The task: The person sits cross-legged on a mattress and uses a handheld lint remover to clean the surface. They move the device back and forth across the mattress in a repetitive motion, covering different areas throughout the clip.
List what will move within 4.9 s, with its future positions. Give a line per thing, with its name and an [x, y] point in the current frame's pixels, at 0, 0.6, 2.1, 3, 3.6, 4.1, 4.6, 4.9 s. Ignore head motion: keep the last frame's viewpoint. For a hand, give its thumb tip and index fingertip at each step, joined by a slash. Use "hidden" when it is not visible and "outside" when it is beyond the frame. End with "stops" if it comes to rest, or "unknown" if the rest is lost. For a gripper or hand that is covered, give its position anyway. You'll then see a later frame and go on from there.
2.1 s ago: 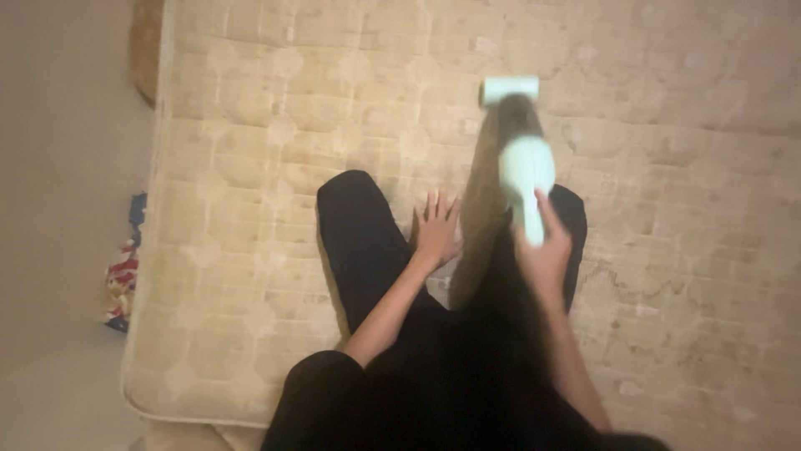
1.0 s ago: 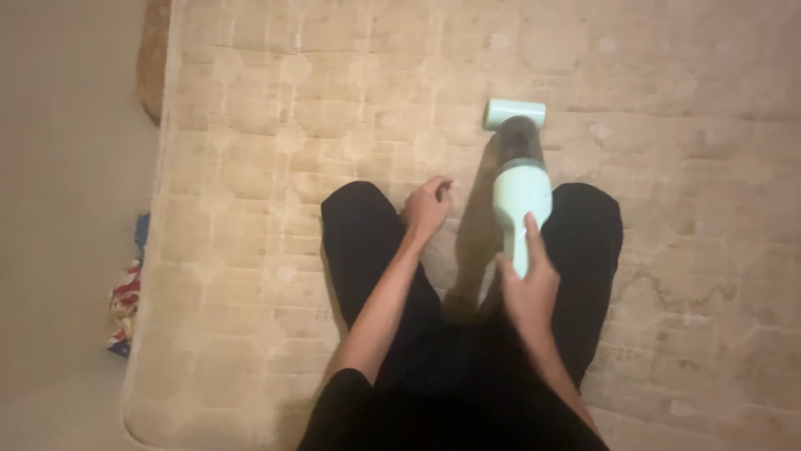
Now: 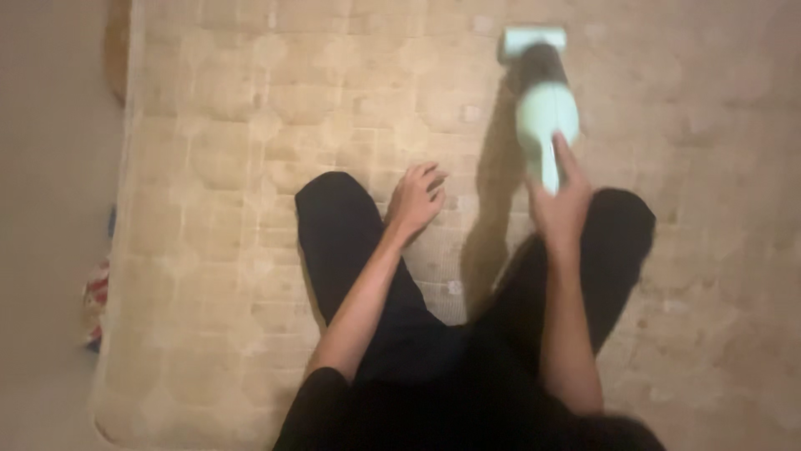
mint green handheld vacuum lint remover: [546, 101] [537, 215] [549, 40] [551, 52] [542, 201] [546, 60] [517, 191] [548, 51]
left hand: [441, 190]/[444, 174] [452, 197]/[439, 161] [455, 202]/[455, 181] [452, 199]/[455, 174] [446, 188]/[449, 170] stops
right hand: [530, 172]/[557, 128] [523, 282]/[546, 256] [542, 105]/[567, 70] [547, 102]/[573, 65] [543, 268]/[568, 234] [544, 105]/[567, 68] [513, 260]/[535, 231] [549, 94]/[570, 56]

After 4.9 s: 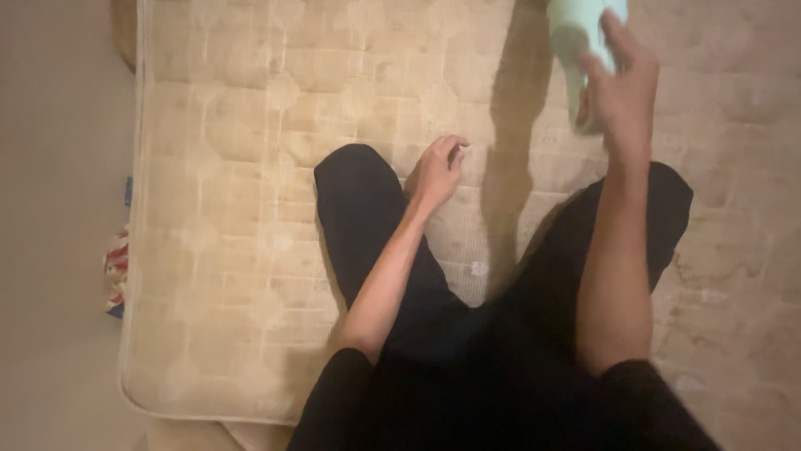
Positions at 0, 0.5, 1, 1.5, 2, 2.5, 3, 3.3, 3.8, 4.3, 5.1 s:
mint green handheld vacuum lint remover: [586, 10] [553, 190] [553, 72] [552, 215] [535, 123] [534, 176] [529, 132] [529, 197] [533, 116] [530, 101] [549, 224]
right hand: [583, 57]/[608, 16] [544, 273]/[563, 243] [549, 156]/[569, 120] [560, 288]/[574, 251] [529, 194]/[546, 157] [536, 250]/[549, 216] [530, 200]/[547, 167] [530, 265]/[548, 233] [526, 182]/[552, 144] [523, 178]/[546, 137] [569, 308]/[575, 262]

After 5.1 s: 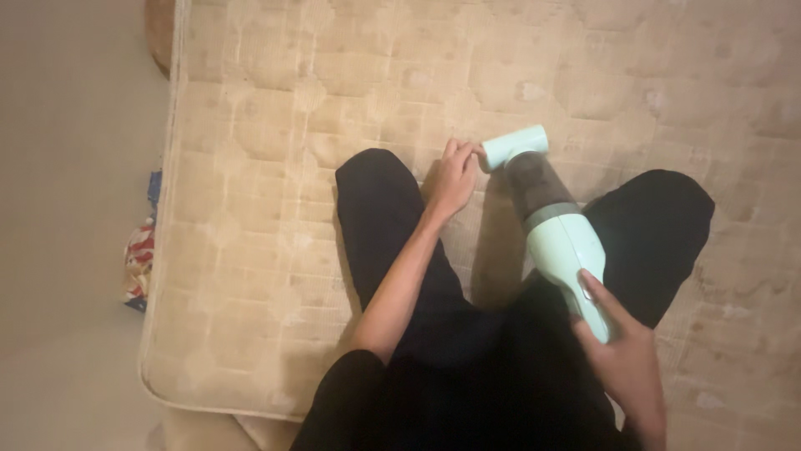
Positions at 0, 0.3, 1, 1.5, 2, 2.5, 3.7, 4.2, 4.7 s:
mint green handheld vacuum lint remover: [559, 234] [529, 128] [554, 208] [538, 14] [546, 211] [566, 27] [548, 98] [551, 158] [553, 129]
left hand: [474, 154]/[483, 153] [471, 156]/[476, 144] [471, 152]/[481, 149] [485, 178]/[471, 141] [478, 163]/[466, 128] [484, 164]/[463, 127] [470, 174]/[468, 151] [473, 171]/[488, 158] [473, 190]/[475, 164]
right hand: [576, 321]/[585, 275] [538, 207]/[548, 165] [564, 294]/[579, 250] [535, 90]/[555, 39] [529, 280]/[557, 247] [556, 97]/[585, 49] [544, 161]/[568, 116] [548, 230]/[570, 190] [550, 202]/[573, 157]

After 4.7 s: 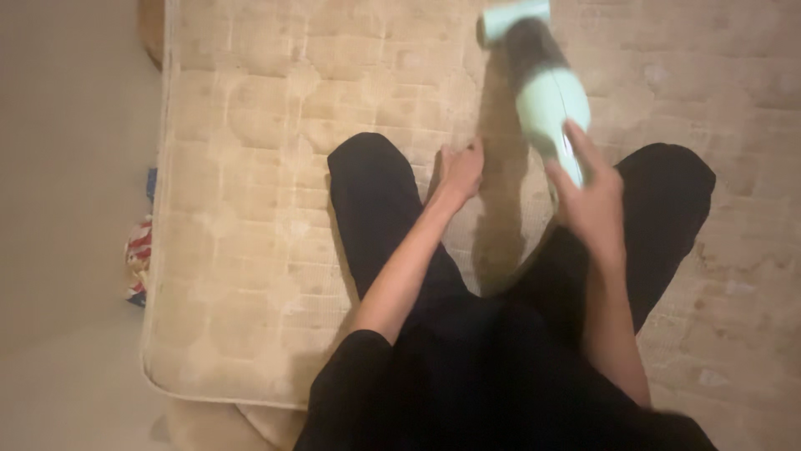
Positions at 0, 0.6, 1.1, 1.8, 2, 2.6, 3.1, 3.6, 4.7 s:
mint green handheld vacuum lint remover: [549, 91] [544, 54] [556, 135] [568, 9] [558, 83] [539, 96] [498, 168] [529, 81] [524, 7]
left hand: [472, 173]/[473, 146] [473, 160]/[478, 153] [475, 142]/[475, 143] [478, 138]/[471, 141] [478, 145]/[470, 143] [520, 221]/[507, 174] [500, 309]/[450, 245] [544, 189]/[509, 142] [507, 109]/[509, 57]
right hand: [549, 164]/[570, 119] [539, 129]/[561, 81] [552, 210]/[576, 172] [562, 71]/[588, 25] [554, 156]/[577, 113] [530, 171]/[555, 130] [496, 255]/[513, 218] [540, 170]/[537, 147] [568, 139]/[568, 127]

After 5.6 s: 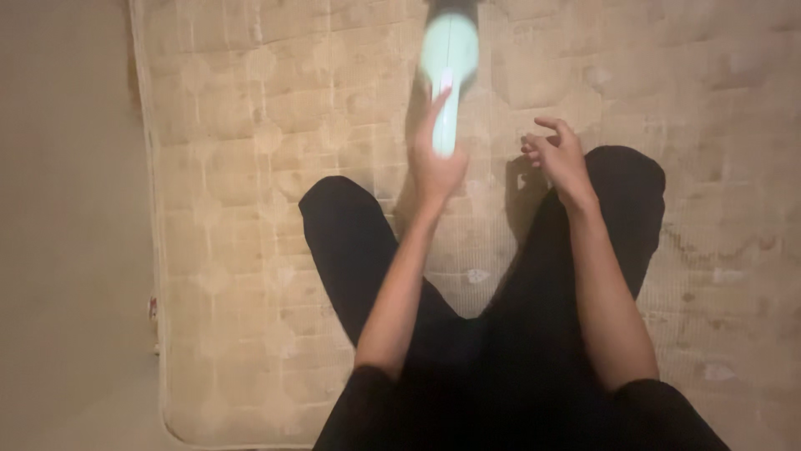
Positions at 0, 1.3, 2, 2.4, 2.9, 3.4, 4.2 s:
mint green handheld vacuum lint remover: [449, 39] [446, 105] [458, 174] [465, 84] [436, 210] [477, 91] [471, 131]
left hand: [451, 143]/[448, 90] [439, 199]/[440, 146] [448, 272]/[453, 221] [454, 176]/[460, 120] [414, 309]/[418, 254] [458, 181]/[467, 126] [460, 226]/[466, 179]
right hand: [530, 138]/[536, 121] [548, 151]/[526, 134] [541, 148]/[532, 131] [545, 147]/[531, 135] [547, 152]/[539, 139] [560, 149]/[557, 139] [558, 154]/[562, 138]

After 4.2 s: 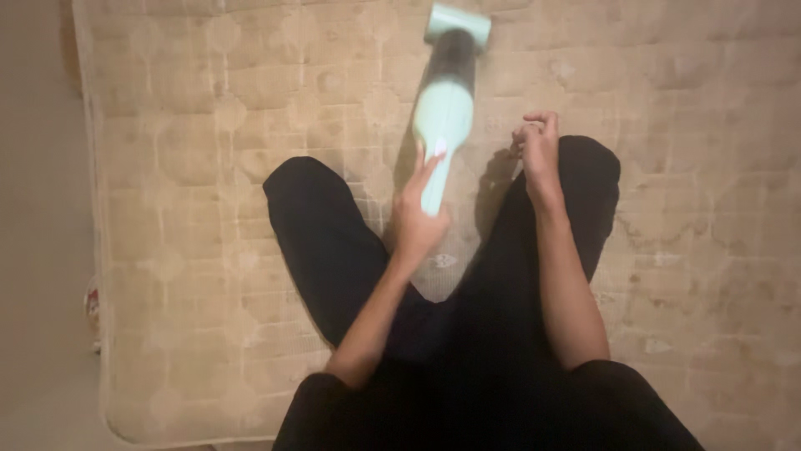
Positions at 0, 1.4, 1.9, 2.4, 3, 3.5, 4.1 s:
mint green handheld vacuum lint remover: [444, 104] [433, 148] [445, 138] [443, 174] [461, 86] [435, 206] [454, 82]
left hand: [433, 202]/[439, 154] [414, 245]/[423, 197] [431, 232]/[439, 188] [429, 266]/[436, 223] [452, 179]/[458, 128] [425, 290]/[431, 250] [442, 177]/[449, 125]
right hand: [524, 132]/[528, 117] [524, 138]/[521, 130] stops

